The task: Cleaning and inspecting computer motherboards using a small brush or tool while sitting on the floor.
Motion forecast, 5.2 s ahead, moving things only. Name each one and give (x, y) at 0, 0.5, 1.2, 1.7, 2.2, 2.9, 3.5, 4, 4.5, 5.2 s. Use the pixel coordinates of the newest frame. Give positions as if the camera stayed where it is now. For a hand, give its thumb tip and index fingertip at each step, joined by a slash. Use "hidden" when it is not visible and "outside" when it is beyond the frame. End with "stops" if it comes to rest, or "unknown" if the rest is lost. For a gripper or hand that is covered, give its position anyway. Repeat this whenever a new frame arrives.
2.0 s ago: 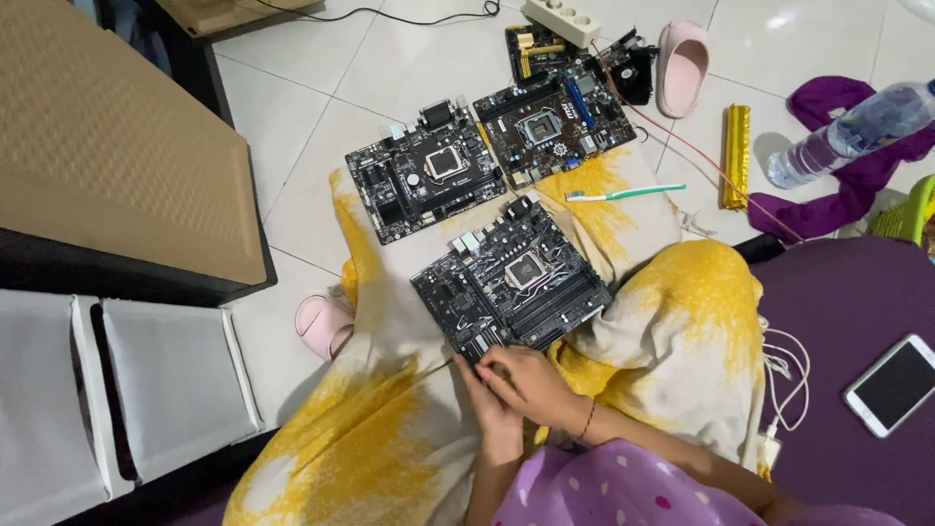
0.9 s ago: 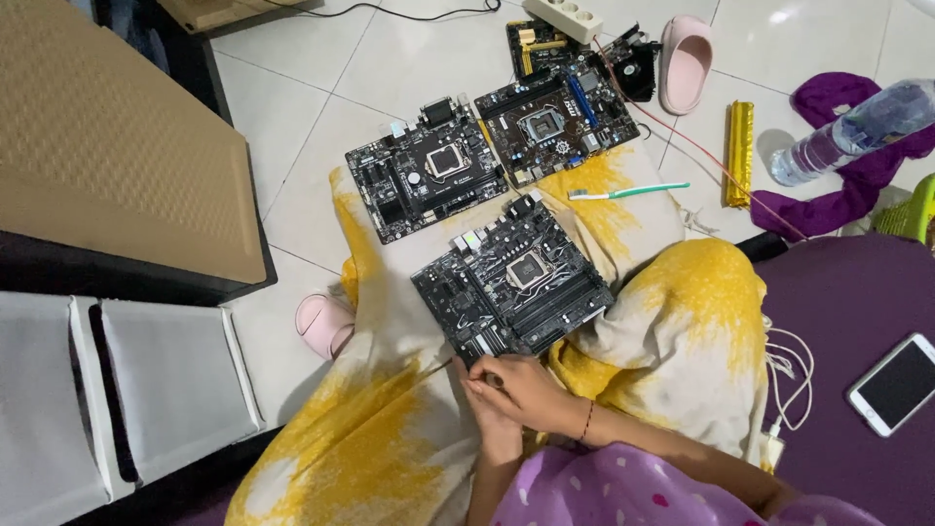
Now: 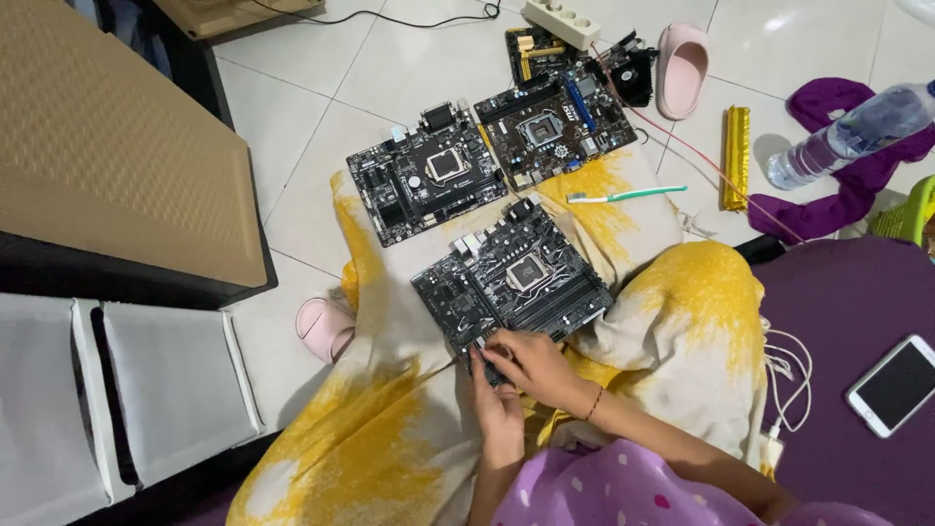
small wooden-handled brush: (497, 351) (516, 334) (496, 326) (501, 357) (506, 366) (497, 378) (519, 354) (531, 379) (509, 350) (481, 325)
left hand: (474, 353)/(484, 347) (481, 349)/(477, 350) (489, 352)/(470, 354) (488, 355)/(494, 355) (484, 360)/(490, 345) (482, 361)/(494, 356) (484, 357)/(479, 346) (485, 354)/(467, 356) (486, 354)/(465, 361) (485, 356)/(462, 362)
right hand: (488, 350)/(487, 349) (501, 332)/(499, 329) (482, 327)/(488, 326) (487, 358)/(490, 356) (485, 364)/(493, 364) (478, 368)/(490, 374) (500, 351)/(499, 355) (511, 376)/(518, 377) (496, 346)/(500, 350) (466, 328)/(485, 335)

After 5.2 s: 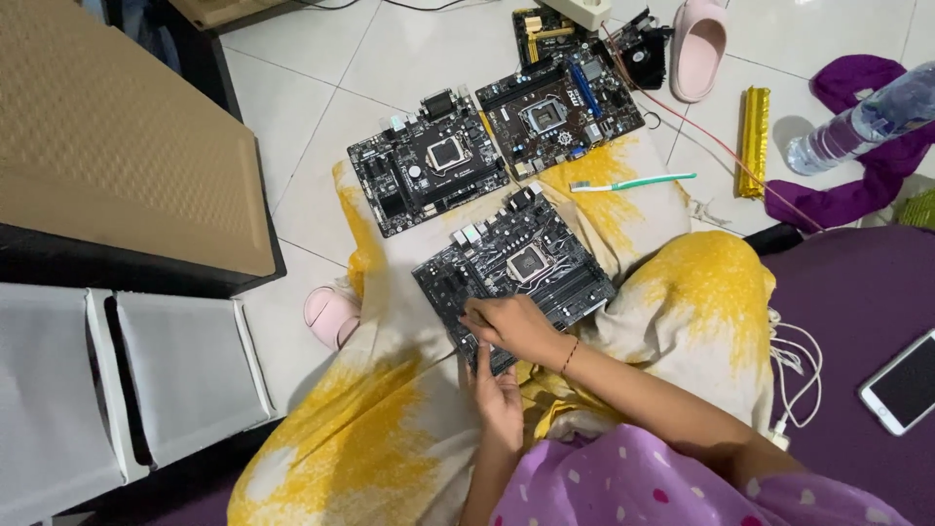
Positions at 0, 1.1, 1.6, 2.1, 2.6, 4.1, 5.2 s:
small wooden-handled brush: (476, 317) (485, 355) (486, 331) (470, 302) (453, 313) (441, 309) (419, 346)
left hand: (483, 347)/(462, 353) (488, 354)/(483, 349) (483, 347)/(460, 348) (486, 343)/(461, 348) (482, 343)/(477, 339) (487, 347)/(468, 346) (479, 342)/(469, 336)
right hand: (461, 320)/(480, 328) (473, 365)/(472, 348) (473, 332)/(480, 335) (452, 307)/(462, 310) (436, 315)/(446, 314) (429, 320)/(438, 318) (432, 347)/(414, 327)

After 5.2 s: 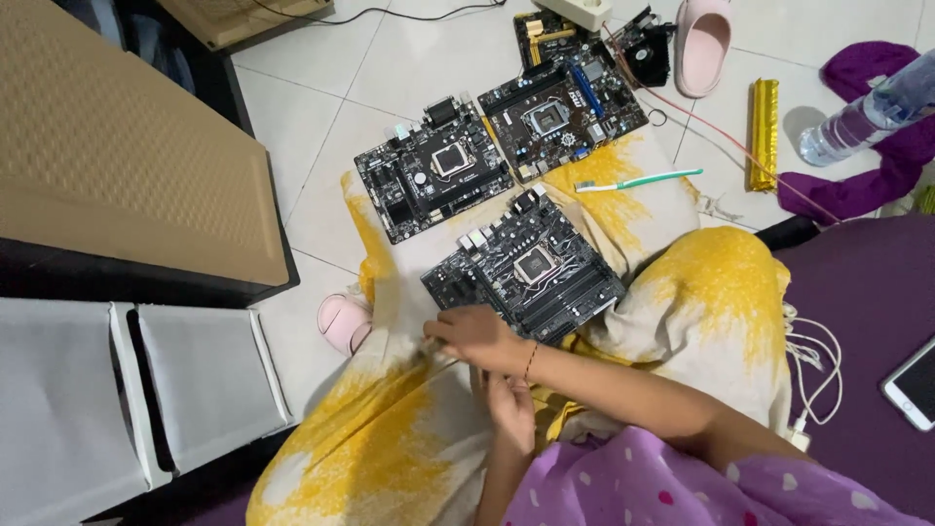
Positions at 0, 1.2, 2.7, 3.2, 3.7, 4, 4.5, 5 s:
small wooden-handled brush: (430, 348) (435, 355) (445, 344) (484, 300) (444, 311) (439, 312) (433, 291) (451, 246)
right hand: (441, 349)/(424, 329) (436, 342)/(432, 346) (448, 350)/(436, 334) (460, 313)/(457, 303) (430, 320)/(442, 321) (427, 308)/(434, 315) (418, 294)/(431, 298) (429, 258)/(440, 255)

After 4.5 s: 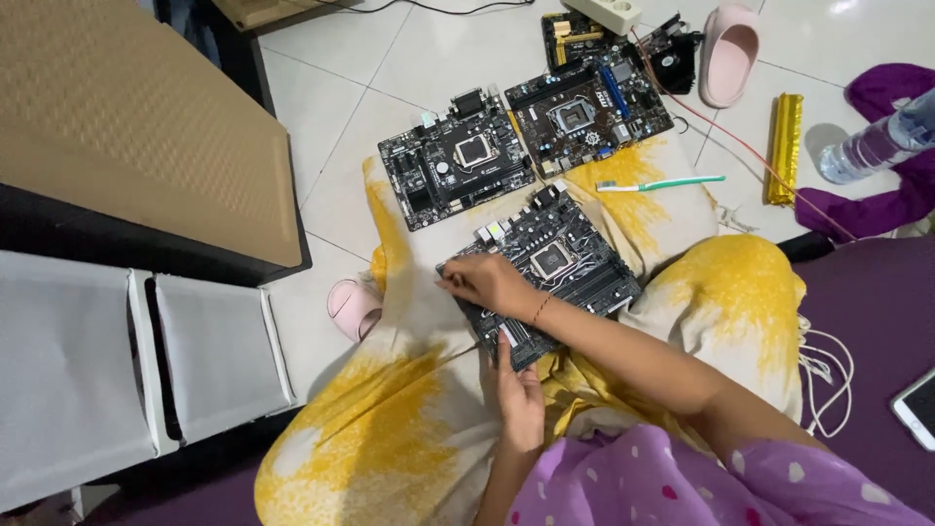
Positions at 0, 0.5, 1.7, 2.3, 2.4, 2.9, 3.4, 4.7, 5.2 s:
small wooden-handled brush: (454, 279) (474, 236) (448, 250) (466, 259) (459, 281) (482, 249) (527, 256) (536, 248) (534, 252)
right hand: (440, 281)/(452, 286) (452, 246)/(462, 244) (436, 260)/(447, 253) (453, 264)/(458, 264) (455, 285)/(465, 290) (460, 255)/(475, 250) (504, 254)/(503, 251) (518, 249)/(519, 251) (519, 254)/(519, 268)

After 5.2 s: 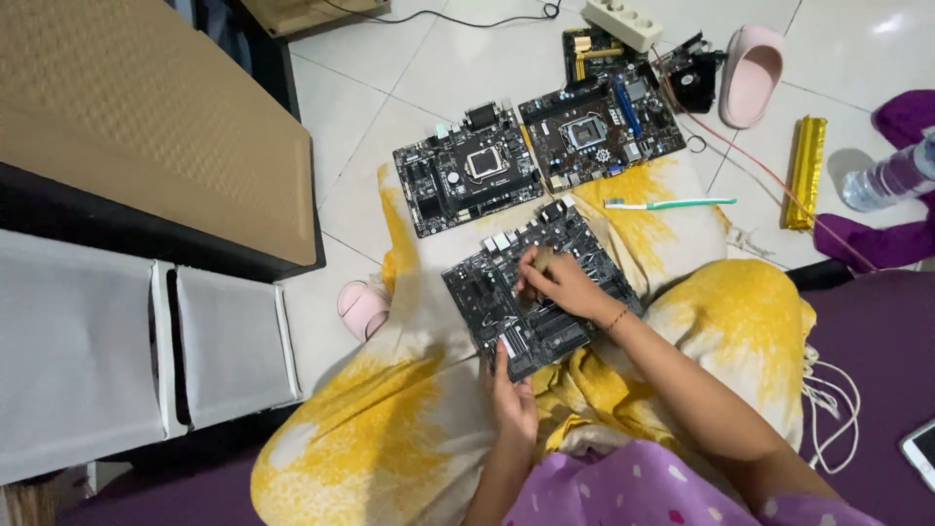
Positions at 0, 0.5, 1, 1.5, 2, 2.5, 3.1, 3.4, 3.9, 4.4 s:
small wooden-handled brush: (536, 267) (529, 277) (533, 265) (527, 261) (516, 292) (525, 274) (547, 286) (548, 287) (562, 279) (541, 315)
right hand: (521, 268)/(521, 282) (513, 281)/(506, 280) (517, 272)/(519, 268) (515, 266)/(518, 264) (504, 288)/(508, 288) (512, 280)/(514, 270) (527, 284)/(527, 279) (528, 284)/(526, 278) (546, 278)/(541, 283) (524, 314)/(530, 304)

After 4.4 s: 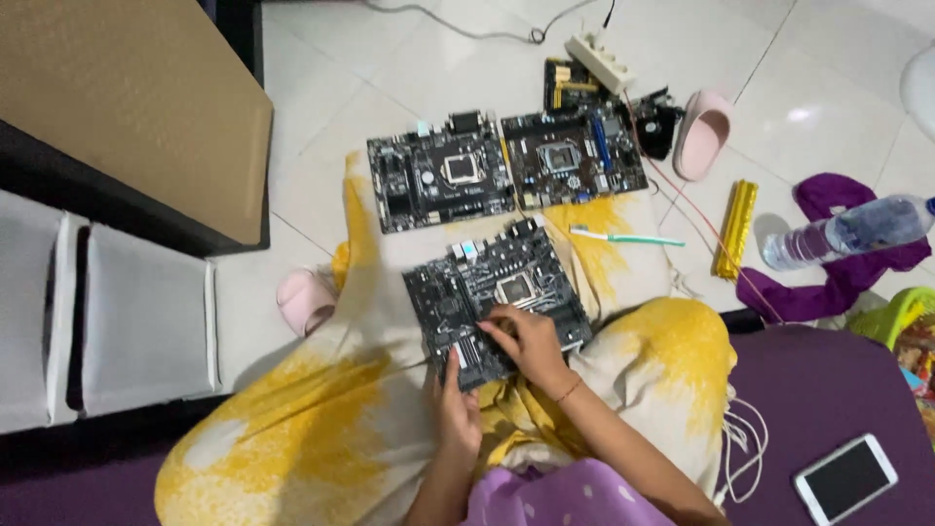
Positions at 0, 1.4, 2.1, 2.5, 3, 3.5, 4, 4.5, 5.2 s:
small wooden-handled brush: (503, 326) (560, 287) (522, 321) (567, 317) (574, 317) (523, 349) (594, 314) (570, 324) (584, 318)
left hand: (455, 353)/(452, 347) (458, 354)/(438, 361) (458, 352)/(442, 346) (459, 354)/(440, 355) (457, 353)/(438, 354) (458, 353)/(437, 356) (456, 354)/(430, 361) (456, 354)/(446, 354) (456, 351)/(438, 357)
right hand: (486, 323)/(493, 313) (535, 285)/(545, 290) (506, 314)/(514, 327) (543, 311)/(547, 328) (551, 311)/(542, 322) (512, 340)/(520, 353) (570, 310)/(570, 315) (545, 324)/(546, 324) (561, 317)/(563, 316)

